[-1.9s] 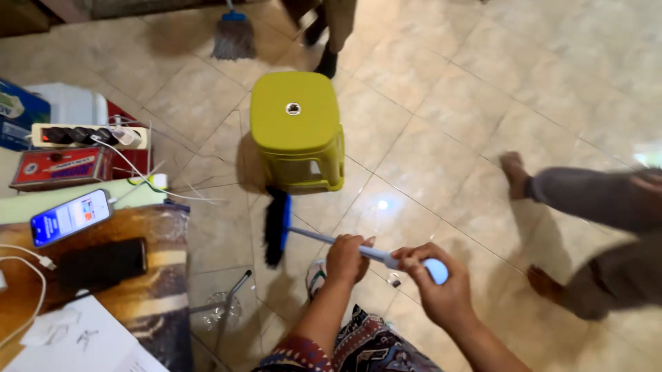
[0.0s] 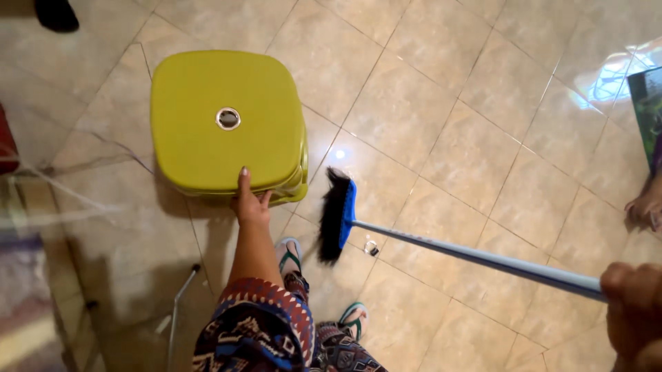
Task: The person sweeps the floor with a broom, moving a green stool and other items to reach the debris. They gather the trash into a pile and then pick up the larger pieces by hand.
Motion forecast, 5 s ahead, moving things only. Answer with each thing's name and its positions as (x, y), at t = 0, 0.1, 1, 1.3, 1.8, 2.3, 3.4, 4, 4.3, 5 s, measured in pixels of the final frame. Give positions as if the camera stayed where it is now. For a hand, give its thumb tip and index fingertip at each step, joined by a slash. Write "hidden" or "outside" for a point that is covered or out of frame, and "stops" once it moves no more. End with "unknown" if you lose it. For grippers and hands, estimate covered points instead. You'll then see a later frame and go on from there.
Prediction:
blue broom with black bristles: hidden (428, 243) (456, 338) (412, 292) outside outside outside outside outside outside
green plastic stool: (229, 126) (226, 130) (232, 194) stops
left hand: (244, 171)/(242, 172) (241, 179)/(240, 177) (457, 315)/(467, 264) (449, 299)/(441, 299) outside outside outside outside outside outside

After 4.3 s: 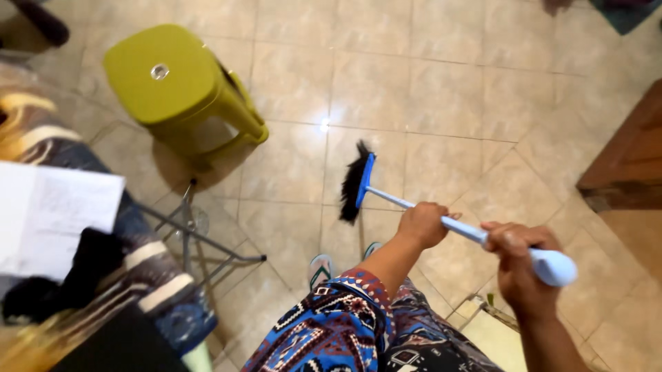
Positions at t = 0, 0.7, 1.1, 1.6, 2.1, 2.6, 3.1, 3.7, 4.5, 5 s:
blue broom with black bristles: (391, 198) (263, 232) (258, 247) (265, 247) (323, 250) outside outside (300, 365) (330, 335) (376, 281)
left hand: (458, 216)/(443, 222) (333, 220)/(330, 227) (321, 242)/(316, 250) (327, 246)/(321, 256) (377, 239)/(370, 251) (409, 334)/(402, 336) (265, 354)/(267, 351) (357, 316)/(351, 324) (382, 288)/(376, 285) (395, 276)/(393, 275)
right hand: (511, 234)/(508, 247) (389, 231)/(387, 235) (362, 263)/(363, 263) (359, 290)/(362, 287) (382, 307)/(393, 310) outside outside outside outside (460, 337)/(470, 341)

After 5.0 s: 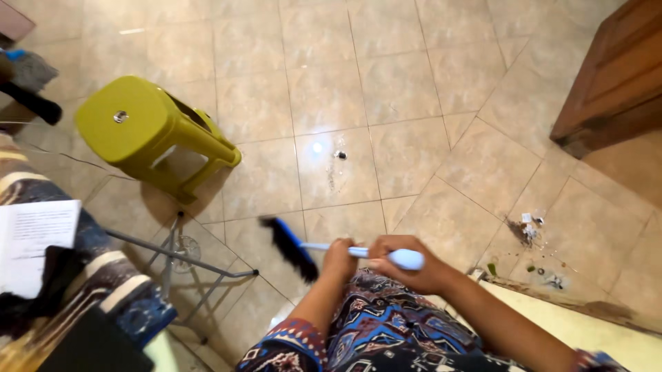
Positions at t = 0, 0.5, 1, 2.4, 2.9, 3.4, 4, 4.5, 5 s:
blue broom with black bristles: (319, 247) (427, 177) (354, 119) (435, 137) (364, 90) (248, 85) (382, 89) (512, 137) (537, 118)
left hand: (355, 248)/(354, 249) (482, 199)/(470, 204) (429, 119)/(420, 133) (473, 189)/(462, 192) (424, 132)/(418, 139) (287, 116)/(284, 119) (407, 135)/(399, 136) (521, 198)/(508, 198) (542, 183)/(525, 184)
right hand: (372, 266)/(384, 268) (512, 194)/(526, 203) (457, 41)/(472, 52) (482, 166)/(490, 172) (451, 93)/(456, 103) (283, 78)/(288, 78) (437, 113)/(441, 118) (598, 181)/(594, 186) (598, 142)/(612, 144)

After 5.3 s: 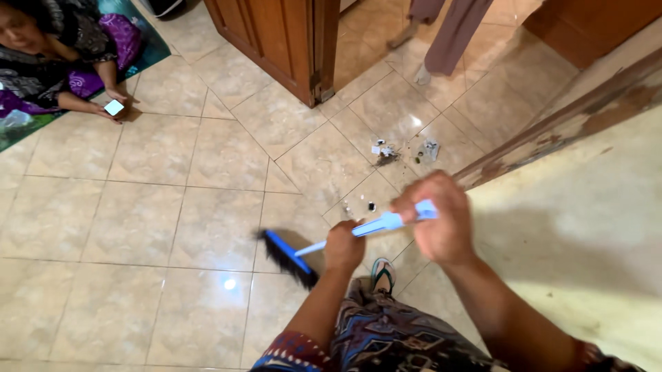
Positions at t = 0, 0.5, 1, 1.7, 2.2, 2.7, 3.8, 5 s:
blue broom with black bristles: (314, 248) (296, 291) (326, 283) (432, 176) (503, 230) (396, 225) hidden (408, 49)
left hand: (361, 224)/(359, 230) (308, 293)/(296, 298) (352, 247)/(349, 253) (446, 179)/(442, 176) (510, 176)/(502, 160) (414, 169)/(402, 174) (454, 112)/(455, 100) (436, 74)/(429, 79)
right hand: (434, 189)/(421, 199) (310, 239)/(302, 233) (375, 203)/(365, 209) (509, 145)/(498, 149) (570, 133)/(561, 123) (413, 124)/(410, 136) (434, 47)/(434, 44) outside

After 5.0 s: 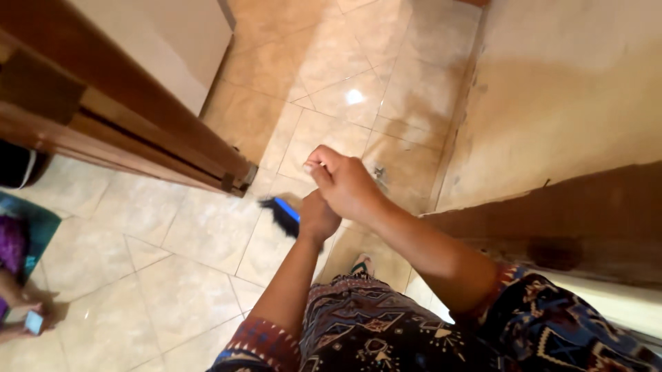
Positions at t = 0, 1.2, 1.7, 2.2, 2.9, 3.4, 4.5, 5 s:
blue broom with black bristles: (296, 216) (237, 256) (283, 194) (321, 180) (321, 331) outside (375, 269) (368, 211)
left hand: (343, 197)/(338, 199) (275, 211)/(276, 205) (335, 188)/(330, 185) (362, 205)/(360, 191) (387, 324)/(392, 317) outside (391, 308)/(393, 294) (381, 263)/(386, 257)
right hand: (309, 167)/(311, 165) (239, 179)/(241, 177) (324, 161)/(325, 158) (317, 200)/(318, 192) (384, 339)/(373, 359) outside (383, 338)/(387, 308) (372, 269)/(374, 248)

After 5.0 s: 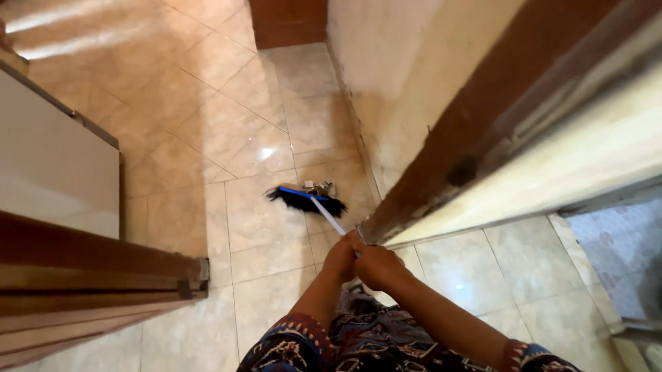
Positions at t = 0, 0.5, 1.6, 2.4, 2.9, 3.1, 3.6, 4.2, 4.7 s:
blue broom with black bristles: (331, 219) (315, 167) (282, 94) (361, 189) (368, 191) (361, 179) (322, 130) (290, 85) (277, 52)
pile of paper and plastic scraps: (319, 189) (308, 159) (295, 104) (298, 105) (298, 105) (298, 105) (298, 105) (298, 105) (293, 98)
left hand: (367, 256)/(368, 248) (348, 204)/(345, 199) (314, 137)/(314, 122) (428, 226)/(427, 215) (420, 241)/(428, 233) (407, 222)/(416, 216) (352, 170)/(352, 163) (318, 119)/(319, 114) (305, 85)/(307, 80)
right hand: (362, 262)/(353, 246) (344, 206)/(338, 195) (309, 130)/(311, 123) (419, 209)/(416, 203) (418, 225)/(419, 218) (404, 209)/(406, 201) (346, 157)/(350, 159) (311, 107)/(317, 114) (296, 68)/(302, 75)

